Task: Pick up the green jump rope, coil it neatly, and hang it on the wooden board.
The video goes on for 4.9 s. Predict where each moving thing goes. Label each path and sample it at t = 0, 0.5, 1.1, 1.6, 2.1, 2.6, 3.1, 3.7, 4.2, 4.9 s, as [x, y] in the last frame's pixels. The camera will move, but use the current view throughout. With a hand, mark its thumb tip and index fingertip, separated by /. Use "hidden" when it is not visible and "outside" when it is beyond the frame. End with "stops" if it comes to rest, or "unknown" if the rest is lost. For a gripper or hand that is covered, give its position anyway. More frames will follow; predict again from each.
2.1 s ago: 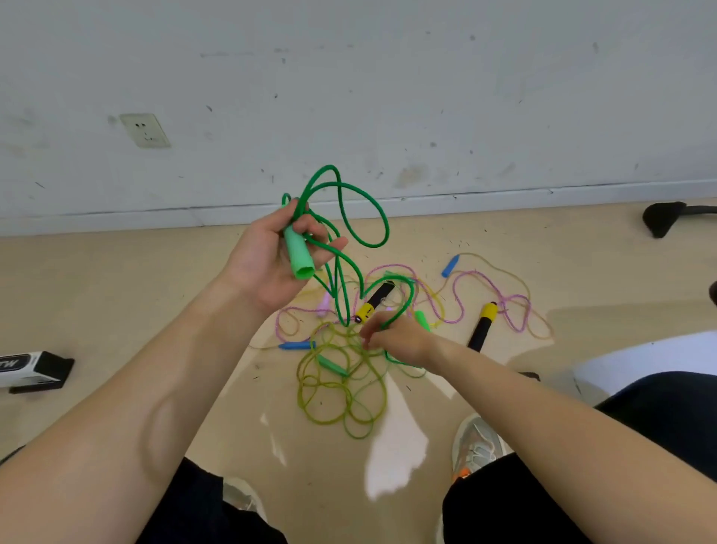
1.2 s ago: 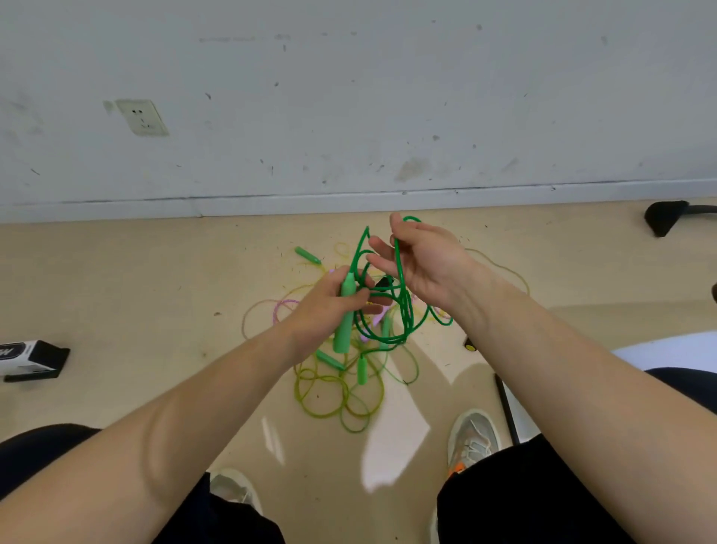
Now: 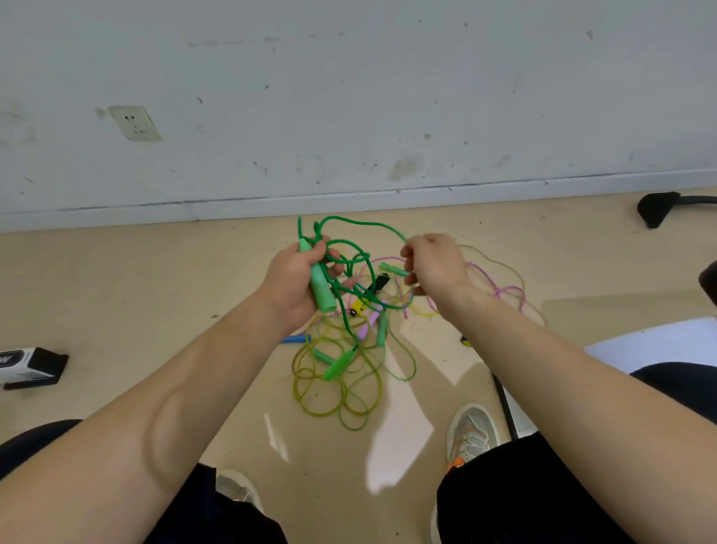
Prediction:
dark green jump rope with bright green handles: [342, 280] [321, 270] [340, 329] [341, 328] [334, 333] [334, 342] [342, 353] [347, 350] [317, 314] [329, 315]
left hand: [328, 245]/[335, 241] [300, 225]/[313, 226] [309, 254]/[309, 274] [354, 277]/[369, 289] [357, 300]/[370, 300] [340, 334]/[365, 335] [359, 309]/[375, 323] [362, 297]/[375, 314] [297, 248]/[319, 259] [323, 271]/[339, 246]
right hand: [415, 249]/[402, 257] [359, 329]/[358, 347] [381, 241]/[374, 274] [356, 267]/[360, 287] [370, 245]/[373, 266] [364, 279]/[388, 302] [362, 299]/[357, 292] [371, 274]/[386, 286] [347, 299]/[349, 322] [342, 289]/[340, 313]

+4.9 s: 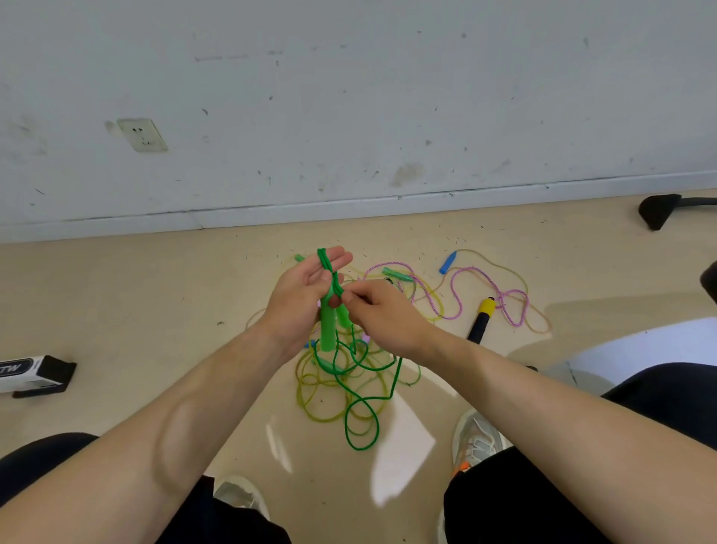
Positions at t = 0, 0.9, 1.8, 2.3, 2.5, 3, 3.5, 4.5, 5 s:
dark green jump rope with bright green handles: [334, 319] [332, 293] [341, 307] [337, 302] [340, 300] [346, 310] [344, 304] [346, 287] [330, 274]
left hand: [327, 276]/[343, 251] [317, 265]/[315, 245] [336, 285]/[347, 264] [327, 272]/[328, 247] [330, 274]/[331, 249] [341, 279]/[331, 248] [338, 277]/[336, 247] [324, 270]/[318, 259] [323, 261]/[304, 253]
right hand: [347, 293]/[345, 316] [322, 330]/[318, 329] [367, 266]/[365, 286] [344, 306]/[352, 316] [349, 305]/[359, 318] [350, 302]/[354, 316] [364, 289]/[347, 296] [344, 311]/[339, 276] [337, 322]/[338, 329]

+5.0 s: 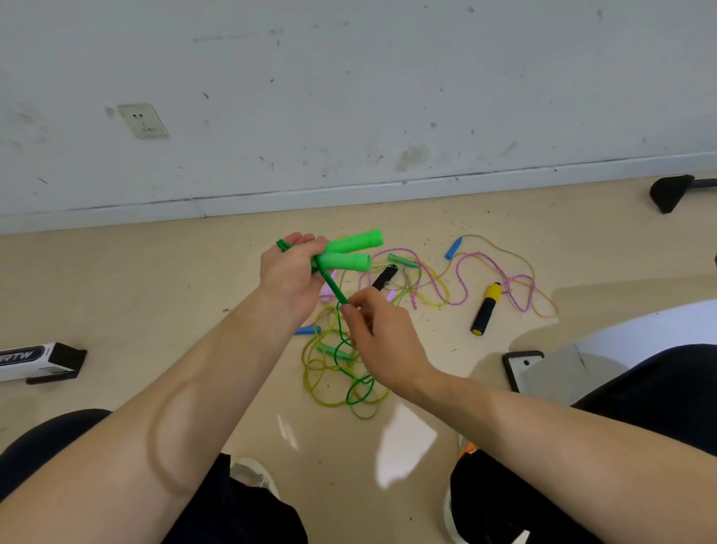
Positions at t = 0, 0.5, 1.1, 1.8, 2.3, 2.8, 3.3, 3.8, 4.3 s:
dark green jump rope with bright green handles: [336, 257] [360, 291] [348, 281] [348, 269] [353, 266] [363, 304] [357, 306] [351, 323] [349, 296]
left hand: [329, 244]/[310, 236] [356, 270]/[353, 246] [350, 262]/[336, 240] [342, 260]/[317, 246] [346, 250]/[330, 242] [363, 290]/[360, 266] [355, 293]/[358, 260] [354, 317]/[364, 280] [343, 287]/[347, 250]
right hand: [344, 306]/[345, 313] [375, 272]/[386, 284] [373, 274]/[362, 292] [350, 309]/[353, 295] [355, 297]/[354, 309] [384, 294]/[378, 293] [373, 294]/[382, 291] [377, 316]/[393, 315] [372, 285]/[369, 301]

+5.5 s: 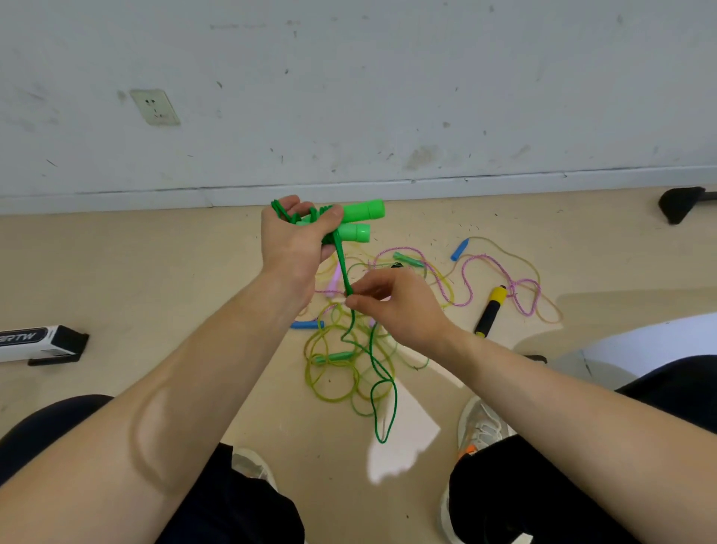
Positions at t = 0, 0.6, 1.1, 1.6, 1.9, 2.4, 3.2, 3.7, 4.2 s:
dark green jump rope with bright green handles: [339, 228] [339, 223] [329, 214] [344, 224] [368, 263] [375, 287] [355, 260] [347, 244] [368, 285]
left hand: [340, 206]/[304, 199] [346, 207]/[304, 188] [338, 201]/[291, 174] [342, 210]/[319, 213] [372, 249]/[357, 229] [385, 288]/[376, 241] [358, 231]/[323, 233] [347, 227]/[335, 233] [375, 278]/[357, 241]
right hand: [344, 302]/[349, 301] [340, 296]/[344, 289] [355, 275]/[348, 286] [355, 279]/[346, 298] [381, 276]/[404, 284] [407, 263]/[393, 271] [362, 278]/[352, 284] [357, 297]/[361, 334] [392, 265]/[395, 280]

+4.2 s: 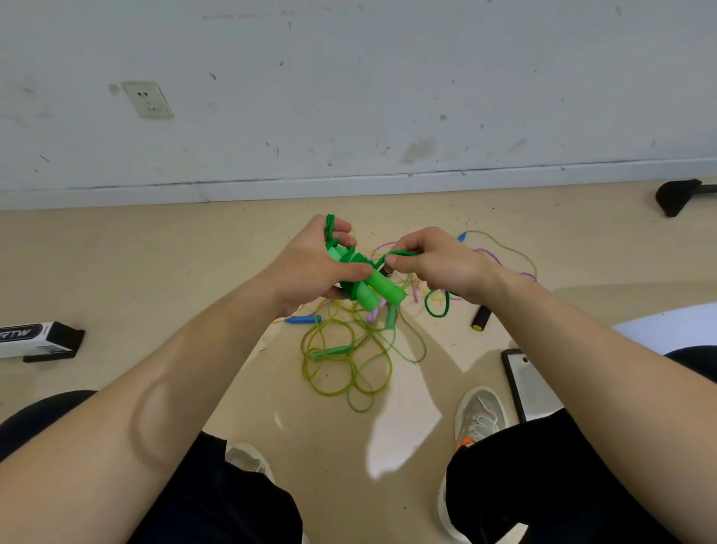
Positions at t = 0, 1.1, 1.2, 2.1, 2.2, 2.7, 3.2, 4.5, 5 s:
dark green jump rope with bright green handles: [363, 278] [345, 240] [347, 238] [356, 262] [354, 254] [350, 244] [356, 248] [356, 253] [349, 249]
left hand: [370, 270]/[352, 233] [351, 222]/[310, 223] [351, 218]/[313, 223] [374, 272]/[343, 223] [372, 262]/[334, 216] [352, 233]/[333, 232] [366, 233]/[325, 230] [360, 239]/[331, 225] [353, 234]/[313, 219]
right hand: [388, 257]/[390, 272] [354, 268]/[355, 286] [354, 275]/[358, 310] [386, 240]/[405, 267] [391, 240]/[385, 265] [360, 259]/[353, 213] [368, 292]/[370, 243] [397, 261]/[384, 269] [392, 257]/[402, 279]

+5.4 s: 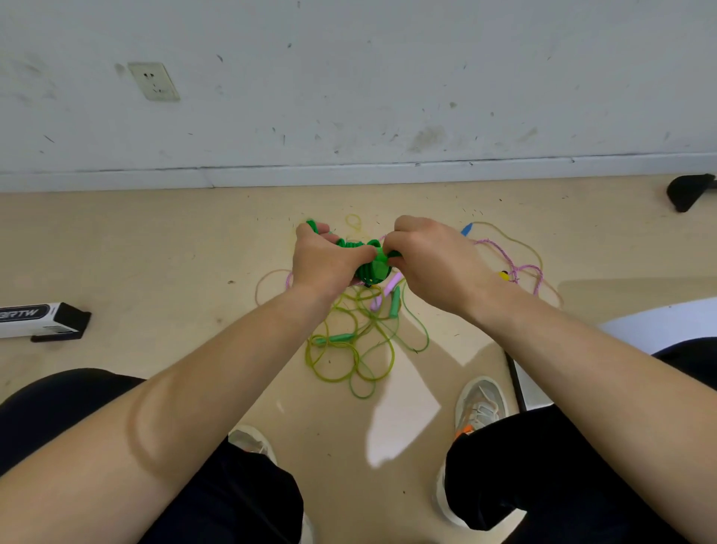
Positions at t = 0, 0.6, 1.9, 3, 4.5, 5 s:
dark green jump rope with bright green handles: [367, 261] [374, 261] [378, 260] [385, 266] [371, 252] [366, 228]
left hand: [375, 246]/[331, 228] [377, 247]/[337, 234] [376, 264]/[376, 263] [382, 276]/[367, 258] [388, 280]/[341, 230] [393, 247]/[334, 204]
right hand: [398, 252]/[393, 256] [396, 244]/[395, 240] [406, 264]/[401, 253] [413, 265]/[412, 266] [395, 251]/[400, 250] [395, 227]/[397, 233]

